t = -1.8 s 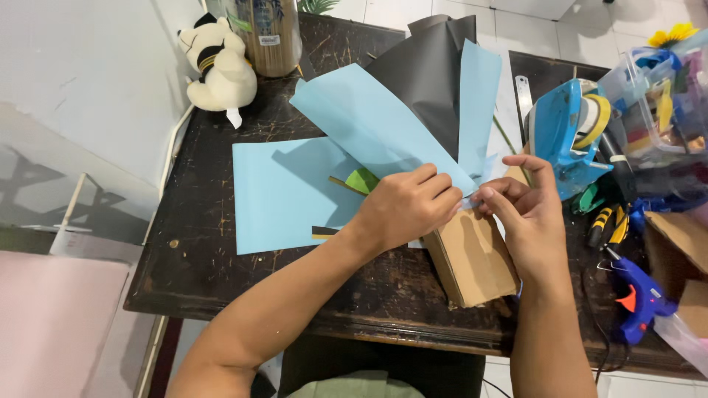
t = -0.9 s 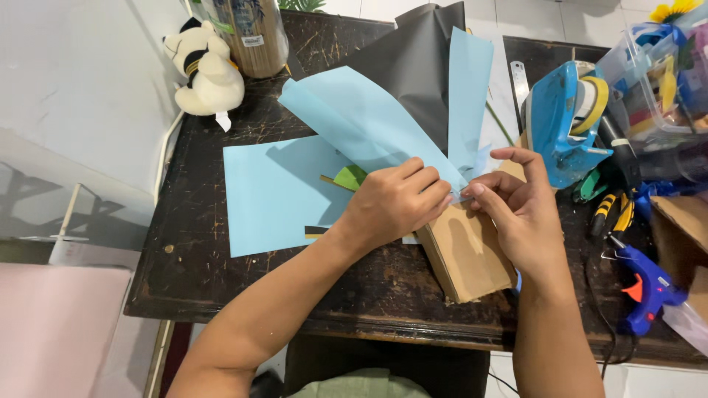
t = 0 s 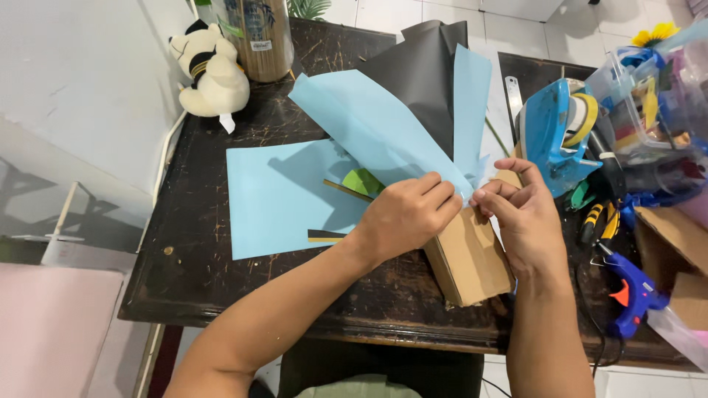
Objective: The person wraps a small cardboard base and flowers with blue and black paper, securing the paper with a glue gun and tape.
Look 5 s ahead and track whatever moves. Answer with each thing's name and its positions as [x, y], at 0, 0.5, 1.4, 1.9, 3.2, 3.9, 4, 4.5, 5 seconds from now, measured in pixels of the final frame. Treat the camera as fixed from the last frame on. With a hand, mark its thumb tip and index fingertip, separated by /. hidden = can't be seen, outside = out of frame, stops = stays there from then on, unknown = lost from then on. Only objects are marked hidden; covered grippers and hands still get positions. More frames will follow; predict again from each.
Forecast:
black-wrapped bouquet with cardboard base: [441, 144] [446, 142] [439, 139] [439, 139] [435, 142] [452, 141] [457, 141] [470, 129] [485, 132]
folded light blue paper sheet: [376, 130] [374, 135] [366, 147] [362, 144] [354, 147] [377, 136] [379, 133] [393, 119] [406, 106]
left hand: [447, 204]/[442, 213] [455, 204]/[446, 210] [447, 207]/[444, 207] [448, 204]/[443, 207] [430, 213]/[439, 196] [419, 218]/[409, 200] [424, 215]/[412, 199] [424, 196]/[423, 195] [456, 217]/[426, 191]
right hand: [479, 198]/[500, 171] [495, 187]/[515, 169] [568, 192]/[570, 192] [560, 189]/[564, 211] [459, 199]/[458, 181] [464, 179]/[471, 182] [472, 178]/[479, 181] [492, 171]/[498, 174] [497, 178]/[504, 180]

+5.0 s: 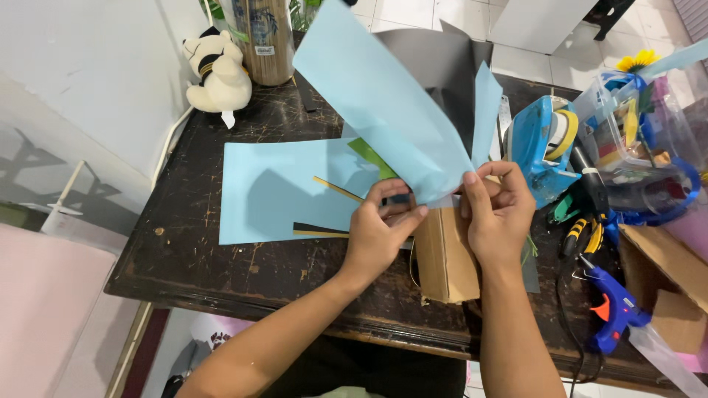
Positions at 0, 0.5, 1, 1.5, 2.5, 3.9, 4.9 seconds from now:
black-wrapped bouquet with cardboard base: [462, 138] [446, 150] [438, 161] [426, 155] [431, 164] [458, 146] [452, 148]
folded light blue paper sheet: [387, 108] [382, 115] [361, 137] [339, 148] [321, 146] [428, 115] [379, 114]
left hand: [429, 215]/[405, 191] [410, 199]/[405, 192] [396, 201]/[403, 221] [398, 201]/[399, 217] [390, 208]/[393, 212] [408, 210]/[402, 199] [397, 178]/[388, 146]
right hand: [470, 179]/[477, 182] [440, 189]/[449, 180] [436, 196]/[469, 152] [436, 193]/[469, 149] [430, 204]/[462, 159] [431, 201]/[459, 166] [429, 253]/[470, 178]

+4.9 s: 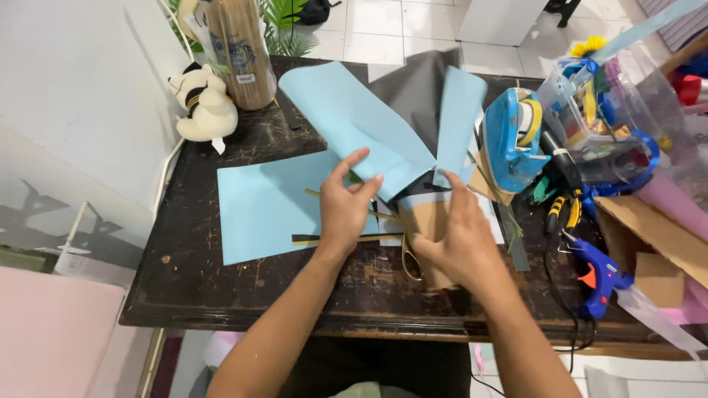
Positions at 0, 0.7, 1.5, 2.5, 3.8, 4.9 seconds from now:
black-wrapped bouquet with cardboard base: [429, 149] [399, 161] [395, 154] [399, 161] stops
folded light blue paper sheet: [356, 127] [349, 207] [358, 202] [346, 196] [347, 200] [328, 199]
left hand: [381, 183]/[368, 155] [400, 287]/[384, 236] [283, 155]/[269, 152] [301, 168]/[282, 164] [305, 174]/[296, 179] [389, 214]/[395, 209]
right hand: [419, 248]/[446, 174] [429, 217]/[449, 192] [436, 206]/[458, 187] [393, 230]/[389, 201] [416, 224]/[409, 209] [414, 233]/[411, 216]

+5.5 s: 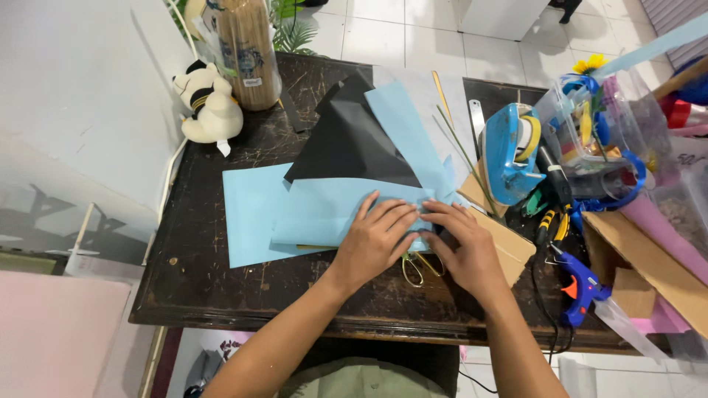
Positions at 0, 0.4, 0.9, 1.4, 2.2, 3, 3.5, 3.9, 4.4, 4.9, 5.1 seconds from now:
black-wrapped bouquet with cardboard base: [404, 175] [407, 182] [413, 193] [413, 183] [415, 184] [418, 196] [415, 187] stops
folded light blue paper sheet: [345, 210] [340, 203] [335, 191] [331, 186] [330, 183] [344, 180] [351, 182] [357, 183] [350, 186] [347, 185] [346, 181]
blue hot glue gun: [584, 285] [584, 285] [584, 285] [584, 285] [584, 285] [584, 285] [584, 285] [584, 285] [575, 285] [494, 165] [421, 124]
left hand: [419, 239]/[422, 220] [409, 240]/[415, 228] [408, 245]/[406, 232] [397, 235]/[400, 228] [407, 238]/[380, 185] [406, 242]/[385, 188] [399, 230]/[386, 187] [397, 233]/[386, 191] [395, 236]/[382, 191] [401, 230]/[384, 187] [402, 231]/[380, 183]
right hand: [422, 243]/[420, 225] [452, 283]/[464, 229] [411, 306]/[437, 259] [421, 229]/[426, 222] [422, 231]/[427, 221] [433, 237]/[440, 224] [435, 245]/[440, 228] [524, 272]/[529, 278] [568, 309]/[580, 309] [469, 199]/[459, 190] [407, 144]/[426, 170]

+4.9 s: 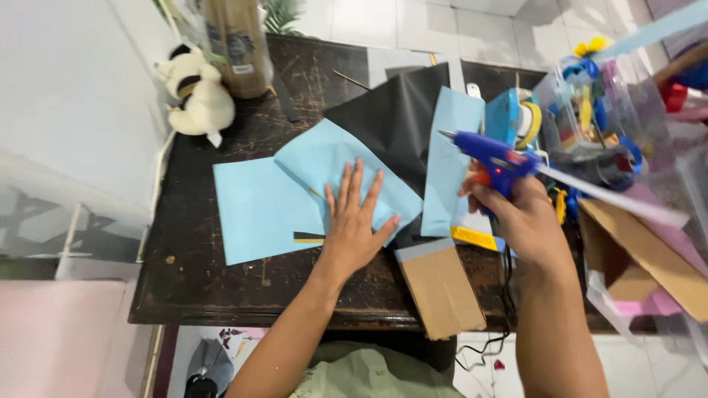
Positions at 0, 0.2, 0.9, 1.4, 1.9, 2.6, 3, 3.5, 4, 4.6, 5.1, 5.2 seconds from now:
folded light blue paper sheet: [346, 177] [345, 173] [341, 175] [343, 171] [341, 170] [338, 172] [346, 165] [347, 168] [362, 183] [353, 187] [359, 188] [359, 188]
blue hot glue gun: [498, 157] [422, 113] [401, 118] [411, 130] [448, 128] [374, 134] [449, 151] [470, 147] [463, 129] [444, 128] [413, 137] [410, 139]
left hand: [401, 222]/[383, 178] [403, 223]/[380, 175] [401, 220]/[373, 171] [402, 220]/[374, 172] [402, 222]/[375, 173] [401, 222]/[376, 173] [408, 223]/[388, 178] [415, 248]/[409, 208] [325, 128]/[314, 114] [304, 152]/[311, 151] [314, 169]/[309, 164] [313, 169]/[309, 166]
right hand: [473, 192]/[462, 183] [408, 135]/[428, 162] [399, 137]/[415, 147] [411, 151]/[441, 160] [434, 160]/[452, 170] [381, 171]/[394, 142] [428, 193]/[454, 166] [461, 173]/[461, 182] [445, 143]/[448, 175] [437, 144]/[437, 169] [398, 153]/[417, 186] [397, 158]/[411, 184]

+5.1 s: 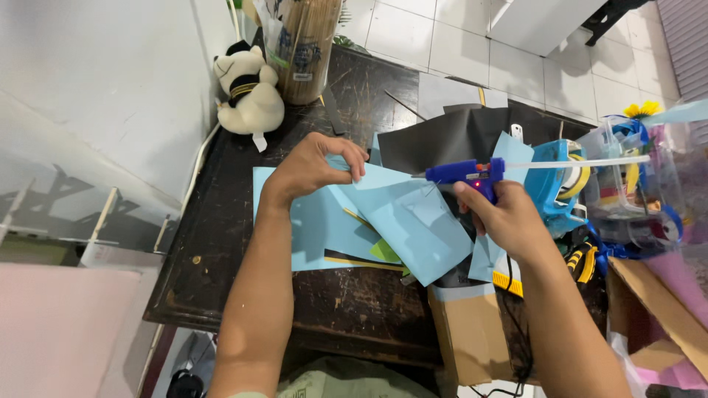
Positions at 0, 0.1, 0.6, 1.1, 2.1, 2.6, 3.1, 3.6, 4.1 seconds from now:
blue hot glue gun: [469, 176] [464, 177] [452, 176] [454, 176] [458, 177] [465, 176] [474, 177] [490, 169] [450, 174]
right hand: [453, 191]/[467, 227] [449, 195]/[459, 223] [444, 197]/[458, 226] [446, 197]/[463, 226] [450, 193]/[473, 224] [457, 193]/[481, 222] [467, 197]/[492, 223] [474, 188]/[488, 219] [445, 193]/[468, 220]

